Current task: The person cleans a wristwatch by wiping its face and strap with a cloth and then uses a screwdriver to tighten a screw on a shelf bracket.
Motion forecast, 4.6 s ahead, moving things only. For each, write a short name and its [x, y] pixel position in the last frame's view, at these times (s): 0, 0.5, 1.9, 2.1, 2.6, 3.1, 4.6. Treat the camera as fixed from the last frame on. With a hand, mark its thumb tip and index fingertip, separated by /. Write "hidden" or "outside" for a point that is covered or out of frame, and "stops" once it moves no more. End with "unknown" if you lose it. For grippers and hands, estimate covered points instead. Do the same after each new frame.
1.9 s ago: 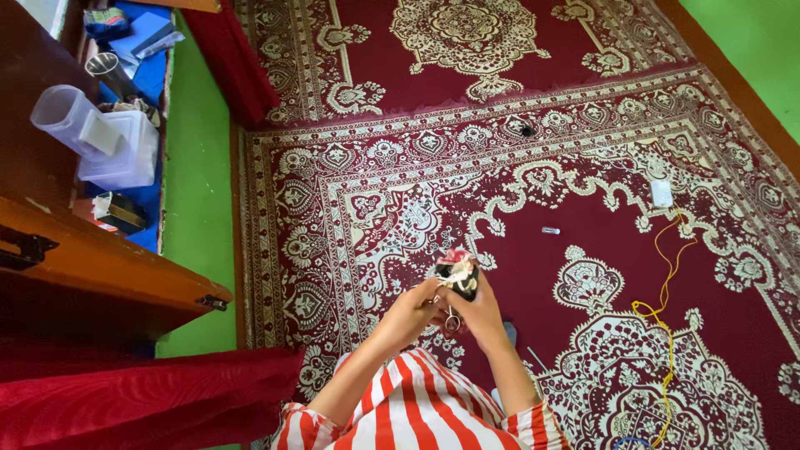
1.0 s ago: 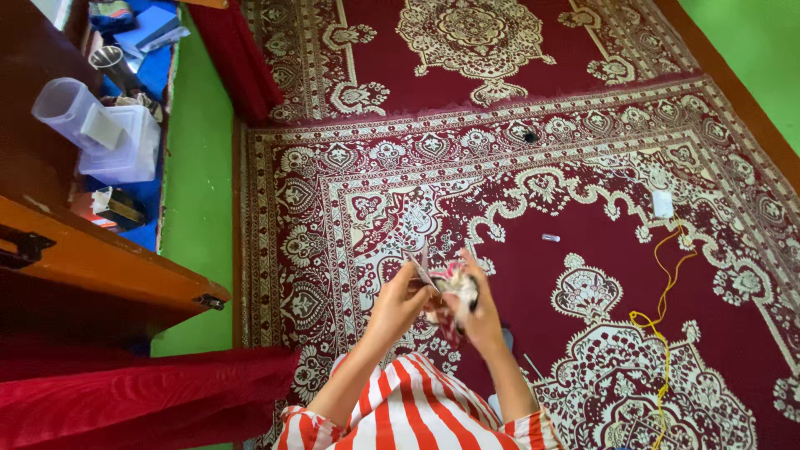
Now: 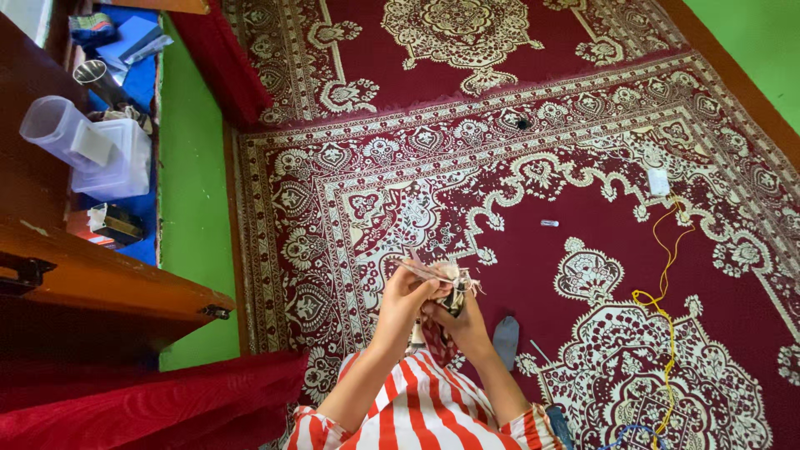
metal scissors: [428, 273] [434, 270] [453, 307] [450, 304] [445, 296] [452, 308] [419, 289]
red, black and cream patterned cloth: [450, 290] [457, 300] [489, 299] [505, 292] [480, 295] [509, 280] [442, 302]
left hand: [433, 281]/[433, 270] [430, 273]/[429, 270] [447, 314]/[449, 316] [439, 306]/[447, 305] [435, 295]/[444, 295] [452, 310]/[455, 313] [417, 272]/[422, 272]
right hand: [427, 305]/[438, 272] [441, 292]/[447, 287] [481, 307]/[477, 294] [493, 292]/[499, 278] [470, 295]/[481, 284] [511, 267]/[513, 262] [427, 309]/[437, 312]

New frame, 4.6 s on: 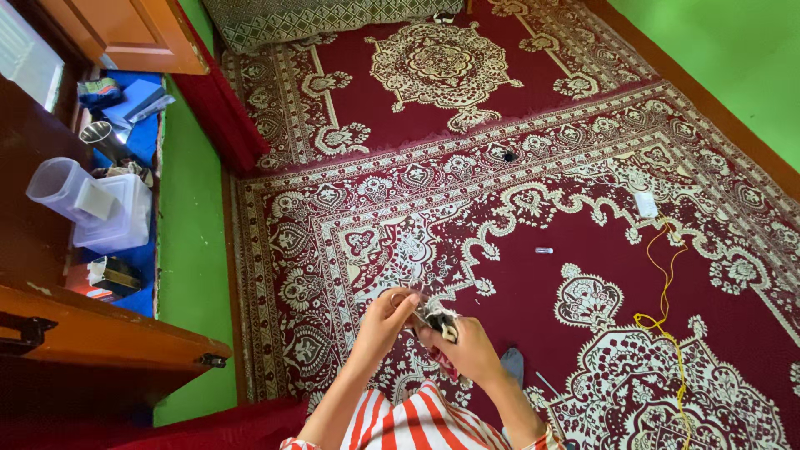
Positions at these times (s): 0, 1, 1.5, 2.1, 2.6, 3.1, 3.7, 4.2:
metal scissors: [416, 314] [405, 312] [431, 339] [425, 314] [416, 310] [423, 315] [417, 322] [407, 312]
red, black and cream patterned cloth: [440, 326] [444, 335] [450, 312] [465, 294] [440, 324] [447, 326] [448, 328] [429, 333]
left hand: [413, 297]/[419, 297] [406, 296]/[405, 294] [438, 325]/[435, 330] [426, 317]/[428, 324] [422, 323]/[427, 321] [420, 321]/[420, 328] [416, 323]/[416, 328] [411, 318]/[414, 307]
right hand: [425, 333]/[435, 337] [433, 316]/[436, 331] [440, 308]/[447, 287] [470, 291]/[467, 280] [428, 321]/[426, 303] [446, 316]/[448, 296] [432, 317]/[435, 324] [430, 328]/[432, 308]

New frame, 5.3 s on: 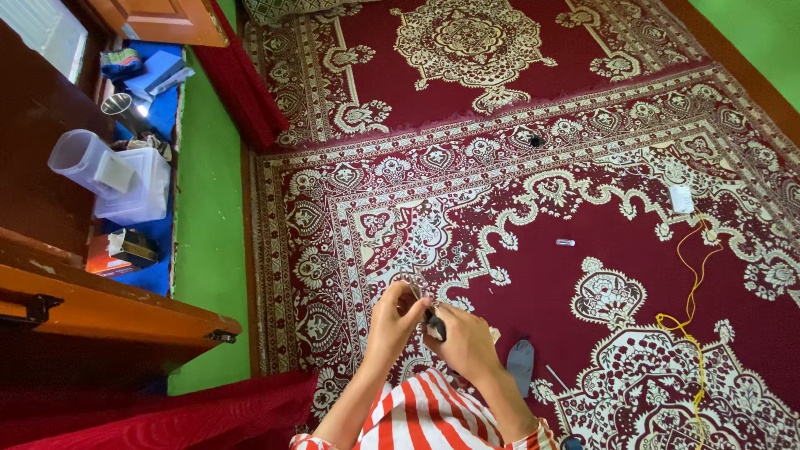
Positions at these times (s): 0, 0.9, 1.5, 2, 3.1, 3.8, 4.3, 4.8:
metal scissors: [416, 297] [411, 305] [435, 294] [440, 310] [444, 315] [452, 309] [436, 291] [445, 300]
red, black and cream patterned cloth: [435, 325] [457, 308] [458, 308] [471, 285] [480, 314] [484, 305] [445, 321] [477, 300]
left hand: [427, 300]/[417, 297] [411, 288]/[423, 290] [438, 305]/[443, 316] [438, 316]/[440, 320] [443, 318]/[445, 319] [445, 314]/[438, 333] [427, 303]/[441, 296] [438, 308]/[449, 314]
right hand: [426, 334]/[433, 313] [460, 291]/[458, 288] [446, 303]/[448, 295] [460, 297]/[466, 277] [505, 281]/[484, 285] [466, 296]/[470, 293] [436, 331]/[436, 310] [486, 286]/[474, 285]

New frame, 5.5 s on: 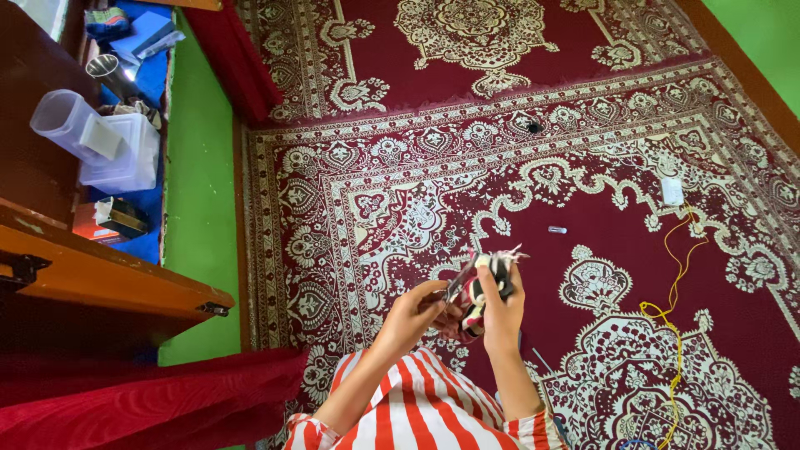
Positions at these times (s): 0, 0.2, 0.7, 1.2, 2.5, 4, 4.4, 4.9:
metal scissors: [455, 286] [442, 281] [450, 289] [454, 288] [447, 272] [420, 295] [413, 281] [407, 283]
red, black and cream patterned cloth: [485, 288] [457, 298] [473, 285] [483, 288] [445, 304] [445, 309] [438, 304] [431, 312]
left hand: [442, 304]/[451, 286] [430, 294]/[435, 274] [439, 298]/[436, 271] [438, 302]/[444, 288] [427, 279]/[427, 283] [427, 311]/[411, 255] [420, 295]/[417, 284] [409, 294]/[408, 276]
right hand: [481, 270]/[482, 265] [452, 283]/[448, 288] [469, 274]/[471, 262] [488, 265]/[486, 256] [436, 303]/[436, 277] [427, 305]/[430, 295] [427, 301]/[429, 285] [415, 317]/[427, 296]

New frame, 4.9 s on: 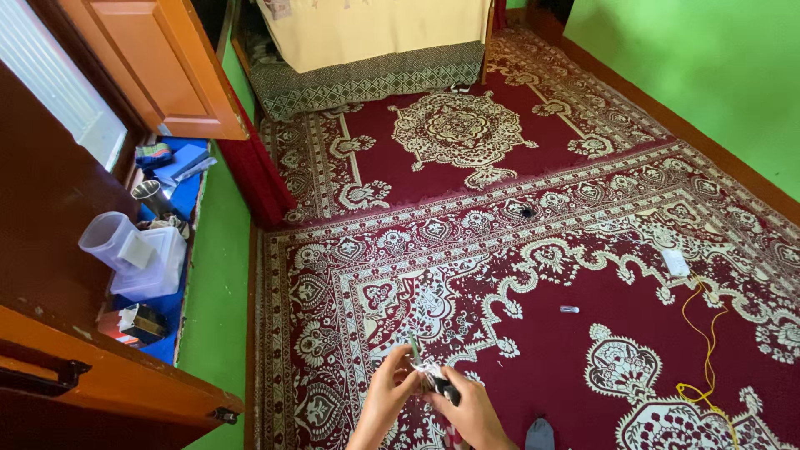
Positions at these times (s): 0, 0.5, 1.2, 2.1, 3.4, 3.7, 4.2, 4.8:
metal scissors: [418, 360] [428, 355] [416, 339] [427, 345] [446, 356] [455, 377] [459, 379] [464, 382]
red, black and cream patterned cloth: [444, 389] [458, 377] [457, 377] [448, 385] [476, 352] [473, 369] [490, 362] [485, 365]
left hand: [420, 371]/[418, 352] [432, 369]/[436, 375] [414, 351]/[423, 359] [425, 354]/[429, 358] [438, 366]/[453, 356] [451, 387]/[464, 373] [454, 388]/[461, 397] [462, 380]/[470, 384]
right hand: [427, 396]/[438, 373] [443, 375]/[448, 372] [444, 375]/[444, 382] [436, 378]/[439, 386] [467, 354]/[470, 345] [460, 362]/[464, 345] [481, 344]/[482, 338] [466, 366]/[475, 352]

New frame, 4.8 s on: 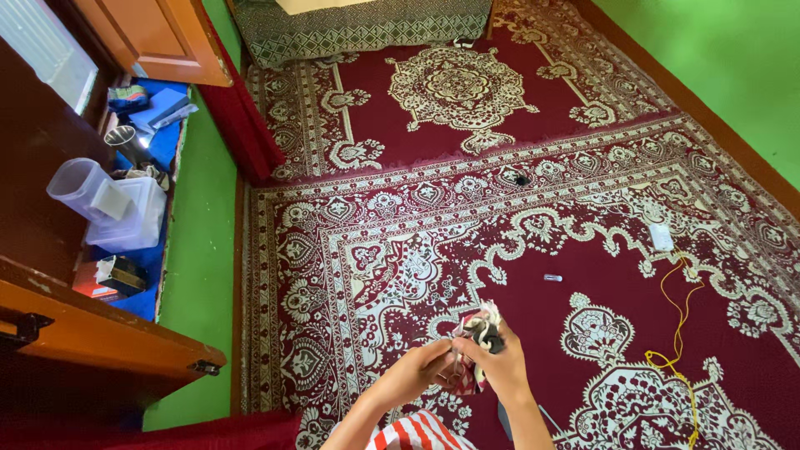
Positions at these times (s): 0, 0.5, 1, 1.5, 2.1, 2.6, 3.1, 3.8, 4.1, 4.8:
metal scissors: [455, 356] [441, 341] [437, 346] [440, 338] [427, 324] [407, 307] [403, 306] [432, 318] [436, 322] [446, 325]
red, black and cream patterned cloth: [476, 341] [486, 336] [450, 335] [468, 339] [451, 351] [468, 344] [429, 357] [440, 356] [441, 360] [445, 372]
left hand: [453, 354]/[460, 358] [436, 350]/[448, 353] [432, 351]/[443, 342] [438, 345]/[445, 348] [424, 331]/[433, 336] [405, 313]/[419, 316] [394, 305]/[414, 302] [429, 321]/[438, 303] [436, 328]/[443, 314] [447, 334]/[450, 329]
right hand: [457, 341]/[468, 328] [470, 329]/[478, 313] [435, 334]/[438, 316] [457, 327]/[461, 317] [436, 353]/[441, 338] [452, 331]/[459, 320] [420, 363]/[420, 340] [433, 350]/[436, 329] [428, 352]/[435, 345] [435, 364]/[433, 352]

